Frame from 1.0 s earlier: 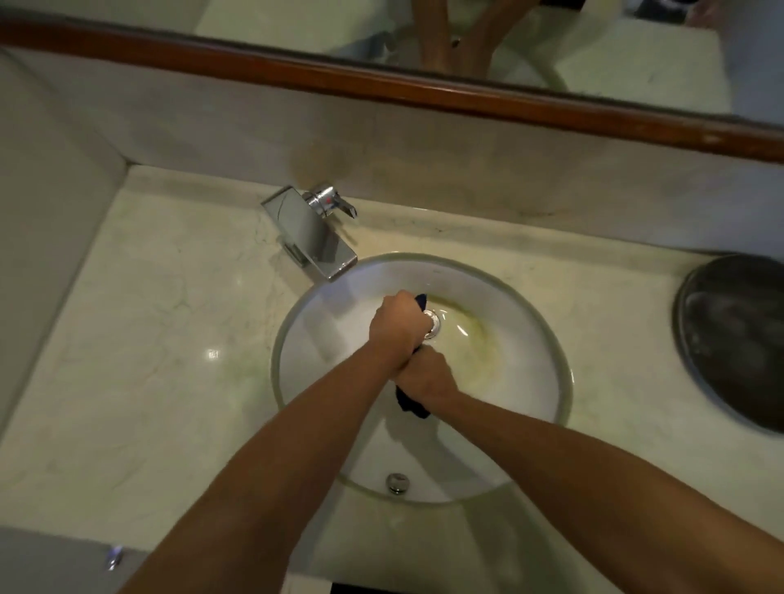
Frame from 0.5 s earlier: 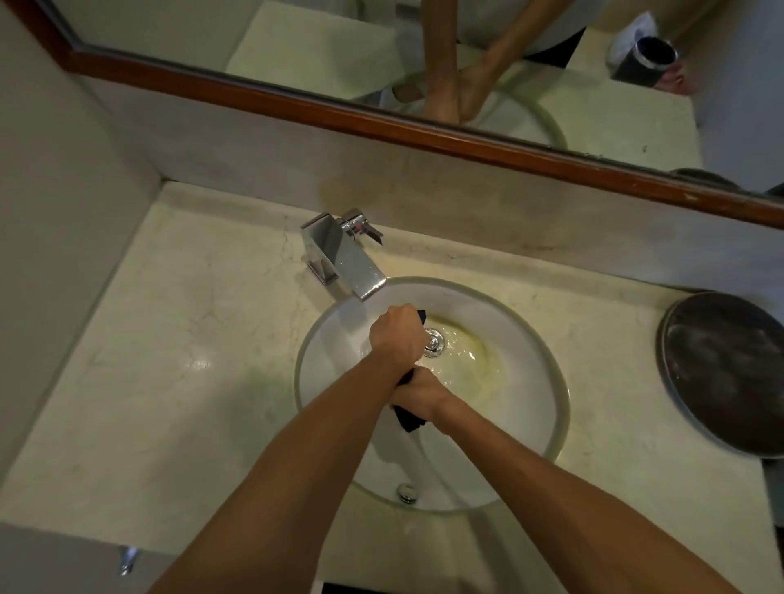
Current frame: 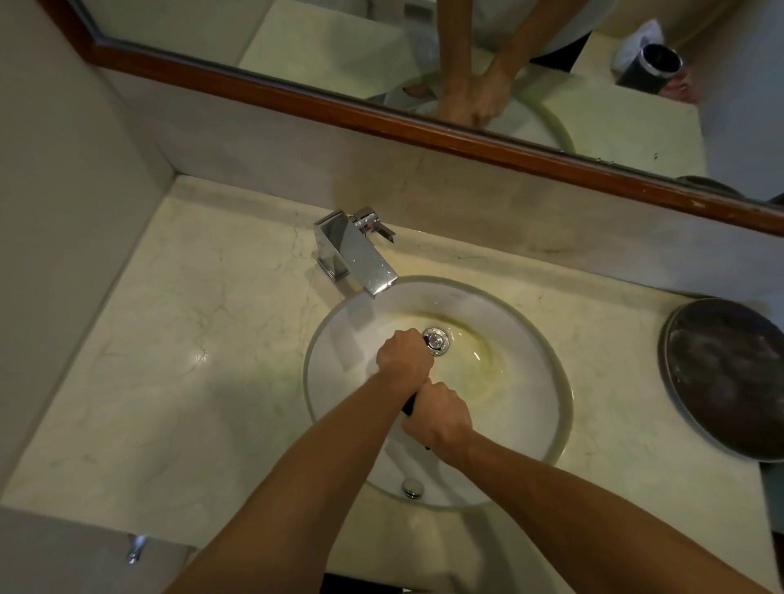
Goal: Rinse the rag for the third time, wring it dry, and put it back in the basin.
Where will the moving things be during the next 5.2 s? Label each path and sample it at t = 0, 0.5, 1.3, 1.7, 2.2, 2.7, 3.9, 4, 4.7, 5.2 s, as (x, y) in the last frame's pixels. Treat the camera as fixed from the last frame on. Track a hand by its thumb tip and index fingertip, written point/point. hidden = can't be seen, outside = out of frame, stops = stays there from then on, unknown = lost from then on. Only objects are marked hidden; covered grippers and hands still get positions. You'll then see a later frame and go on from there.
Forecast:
dark blue rag: (413, 397) (465, 348) (497, 393) (530, 421) (548, 384) (516, 420) (438, 388) (420, 403) (299, 482) (299, 305)
left hand: (421, 354)/(416, 349) (462, 332)/(461, 344) (510, 372)/(511, 363) (512, 410)/(491, 386) (502, 392)/(494, 352) (494, 396)/(520, 378) (400, 411)/(390, 385) (375, 412)/(366, 396) (283, 449)/(254, 460) (288, 275)/(262, 280)
right hand: (414, 416)/(420, 399) (447, 380)/(482, 339) (555, 371)/(581, 324) (542, 389)/(543, 374) (568, 348)/(561, 348) (554, 426)/(520, 385) (453, 396)/(472, 366) (434, 393)/(459, 343) (302, 469)/(328, 446) (304, 287)/(334, 286)

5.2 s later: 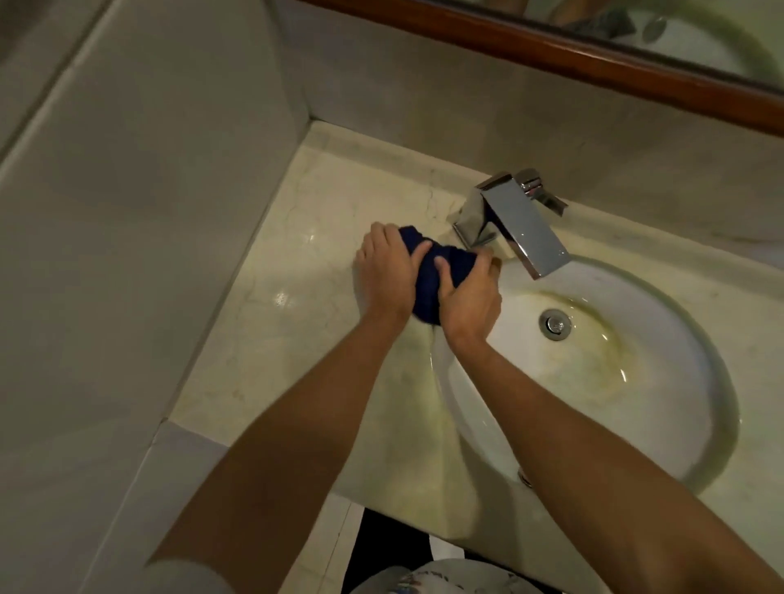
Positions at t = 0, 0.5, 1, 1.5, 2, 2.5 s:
dark blue rag: (432, 273) (475, 275) (494, 244) (573, 297) (729, 377) outside
left hand: (425, 239)/(394, 242) (457, 257)/(438, 258) (488, 247)/(489, 245) (556, 299)/(538, 302) (715, 354)/(692, 332) outside
right hand: (444, 255)/(471, 257) (483, 251)/(512, 254) (520, 201)/(523, 181) (590, 270)/(607, 275) (780, 378)/(774, 373) outside

